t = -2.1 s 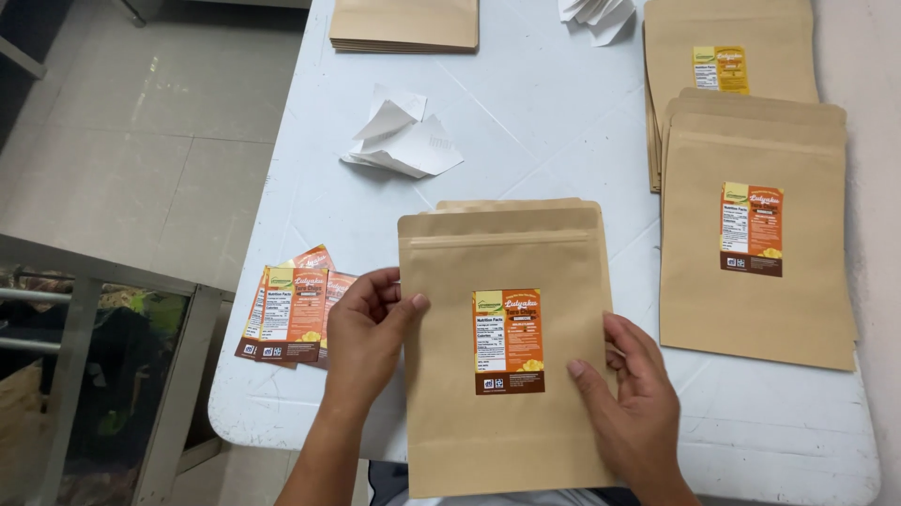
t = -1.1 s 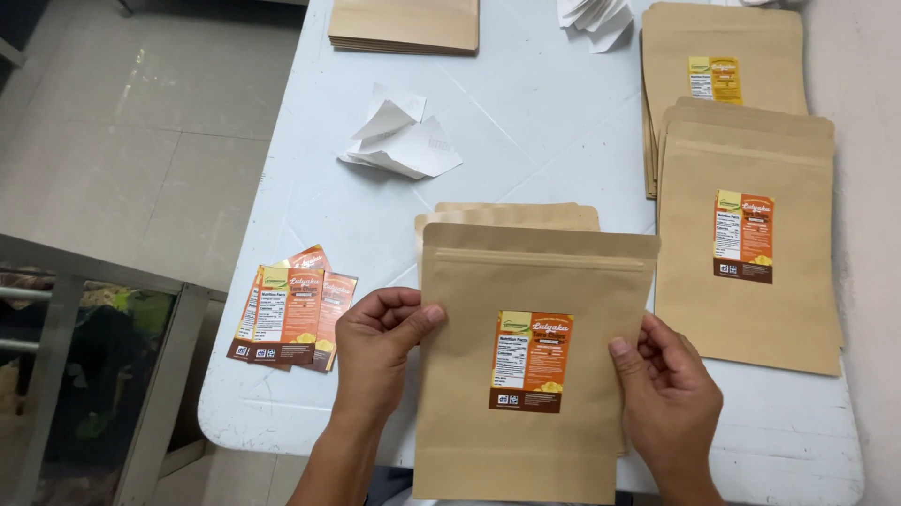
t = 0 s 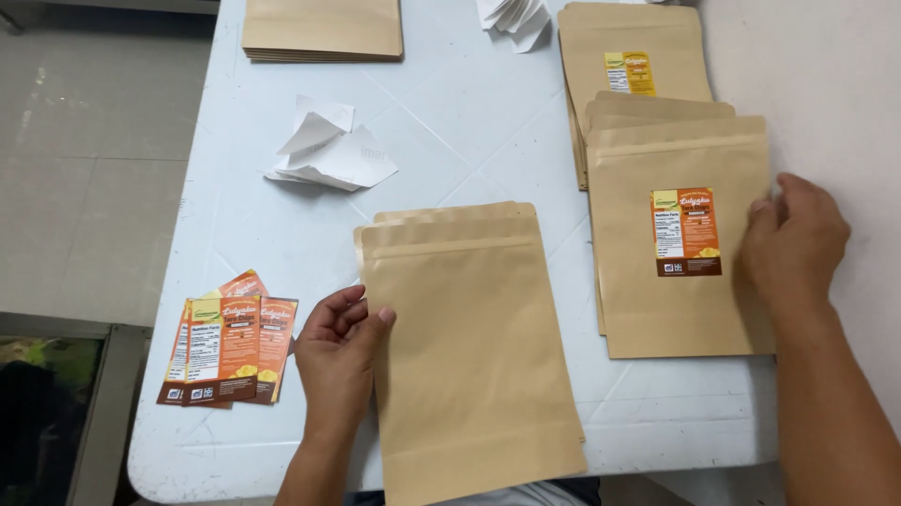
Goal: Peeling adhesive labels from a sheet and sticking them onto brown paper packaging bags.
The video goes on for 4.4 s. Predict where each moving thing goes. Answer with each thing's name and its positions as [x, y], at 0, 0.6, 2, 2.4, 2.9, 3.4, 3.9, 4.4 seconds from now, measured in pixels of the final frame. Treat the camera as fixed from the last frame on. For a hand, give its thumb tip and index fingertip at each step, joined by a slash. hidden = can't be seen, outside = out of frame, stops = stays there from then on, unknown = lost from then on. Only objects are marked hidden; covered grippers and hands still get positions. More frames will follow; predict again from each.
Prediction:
brown paper pouch with orange label: [684, 239] [636, 261] stops
orange product label: [221, 349] [209, 336] [451, 393] [454, 397] [458, 394] [462, 369] [466, 364] [467, 340]
left hand: [386, 312]/[365, 290] [241, 332]/[165, 303] [477, 371]/[445, 381] [483, 372]/[452, 381] [485, 368]/[455, 376] [484, 364]/[450, 375] [485, 360]/[451, 376] [491, 361]/[473, 349]
right hand: [764, 205]/[777, 179] [539, 376]/[574, 308] [501, 375]/[504, 352] [506, 373]/[517, 356] [504, 373]/[518, 359] [501, 371]/[518, 362] [503, 368]/[514, 357] [521, 359]/[544, 339]

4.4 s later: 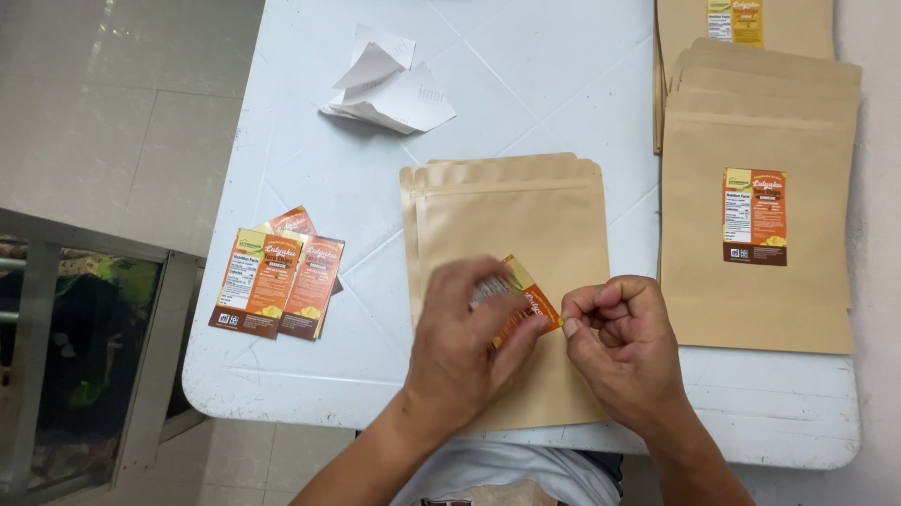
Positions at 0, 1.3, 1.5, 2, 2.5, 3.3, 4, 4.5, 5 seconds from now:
orange product label: [518, 298] [538, 337] [526, 352] [528, 338] [521, 283] [488, 265] [526, 271] stops
white label backing paper: hidden [546, 329] [528, 321] hidden hidden hidden hidden hidden hidden
left hand: [547, 321]/[529, 306] [526, 335]/[525, 346] [506, 320]/[508, 330] [525, 308]/[518, 296] [506, 289]/[483, 237] [476, 279]/[434, 227] [510, 279]/[486, 209] [517, 271]/[495, 219] [522, 279]/[513, 253]
right hand: [573, 326]/[601, 307] [572, 320]/[586, 304] [547, 342]/[521, 339] [534, 333]/[521, 326] [531, 285]/[554, 295] [578, 300]/[615, 250] [539, 285]/[559, 262] [543, 284]/[567, 264] [543, 284]/[569, 265]

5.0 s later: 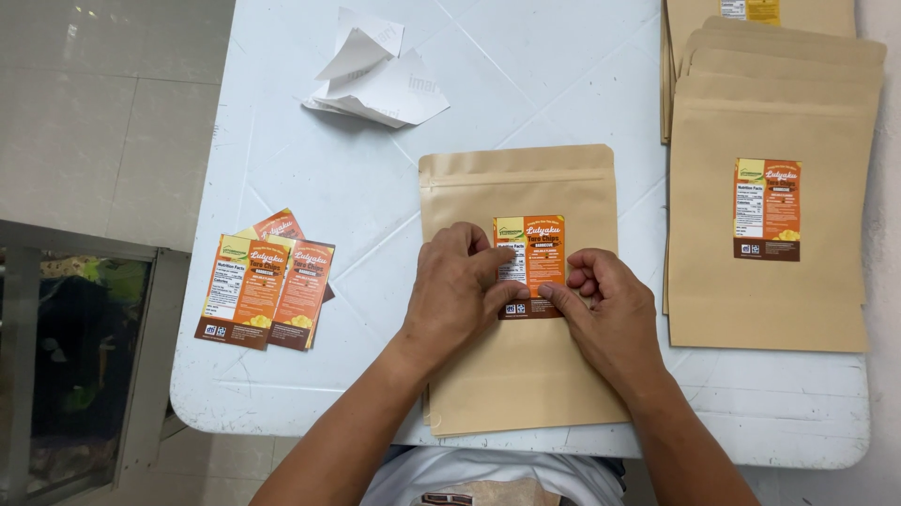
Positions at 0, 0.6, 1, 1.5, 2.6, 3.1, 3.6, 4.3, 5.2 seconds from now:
brown paper pouch: [524, 287] [524, 287] [524, 287] [524, 287] [524, 287] [524, 287] [525, 301] [529, 302] [782, 228]
orange product label: [529, 267] [529, 266] [530, 269] [549, 248] [527, 274] [527, 274] [530, 280] [534, 281] [781, 210]
white label backing paper: hidden hidden hidden [539, 251] [388, 74] [399, 82] stops
left hand: [522, 283]/[512, 256] [521, 285]/[514, 256] [514, 281]/[506, 256] [522, 248]/[483, 177] [337, 103]/[306, 106] [423, 309]/[399, 270] [427, 316]/[405, 280] [441, 333]/[427, 288] [476, 441]/[474, 356]
right hand: [544, 288]/[571, 266] [541, 262]/[575, 246] [553, 214]/[579, 214] [545, 227]/[539, 224] [488, 435]/[505, 349] [580, 372]/[619, 310] [589, 368]/[610, 320] [606, 335]/[634, 291] [703, 282]/[720, 257]

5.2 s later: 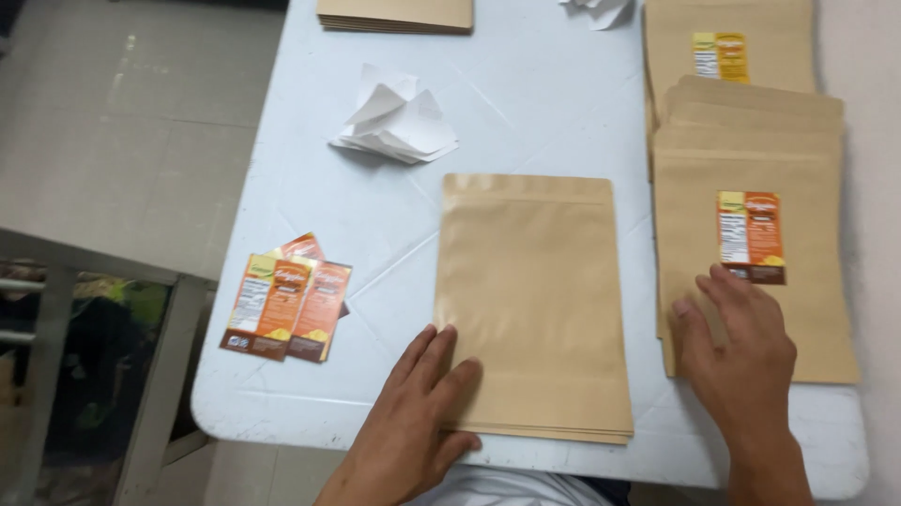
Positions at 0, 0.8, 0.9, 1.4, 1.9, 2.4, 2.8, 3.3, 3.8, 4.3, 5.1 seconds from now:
orange product label: [266, 306] [233, 298] [264, 293] [502, 349] [506, 362] [512, 365] [519, 346] [522, 343] [529, 339] [530, 311] [547, 336]
left hand: [479, 453]/[478, 369] [212, 302]/[177, 278] [251, 298]/[220, 283] [528, 358]/[511, 355] [540, 355]/[506, 364] [545, 359]/[506, 369] [546, 357]/[506, 370] [547, 352]/[509, 366] [560, 349]/[532, 338] [555, 357]/[559, 354] [534, 352]/[534, 359]
right hand: [689, 305]/[703, 281] [560, 370]/[595, 307] [561, 371]/[592, 313] [543, 366]/[536, 351] [560, 369]/[566, 349] [563, 369]/[574, 353] [561, 369]/[578, 356] [560, 364]/[576, 354] [576, 358]/[609, 339] [575, 360]/[599, 349] [588, 342]/[599, 329]

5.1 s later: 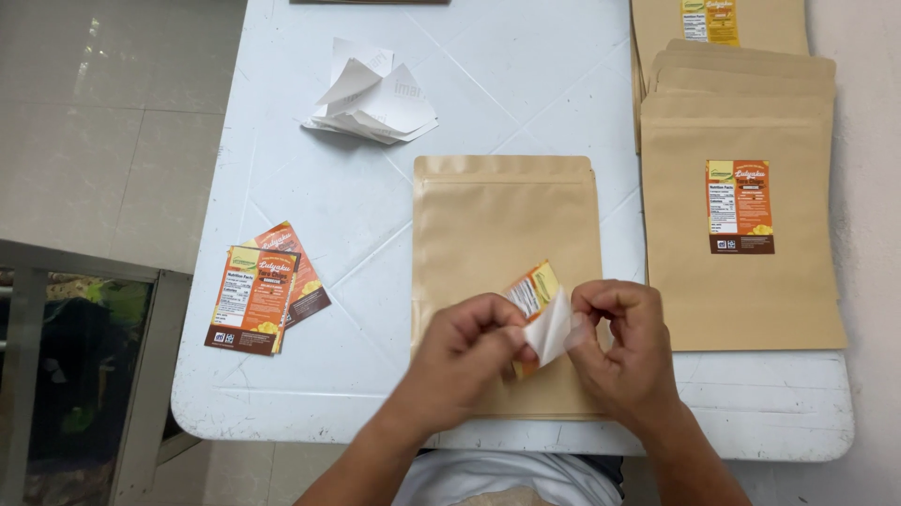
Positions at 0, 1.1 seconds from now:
orange product label: [535, 316] [549, 300]
left hand: [520, 334]/[520, 341] [495, 322]/[504, 331]
right hand: [576, 321]/[587, 307] [663, 354]/[649, 290]

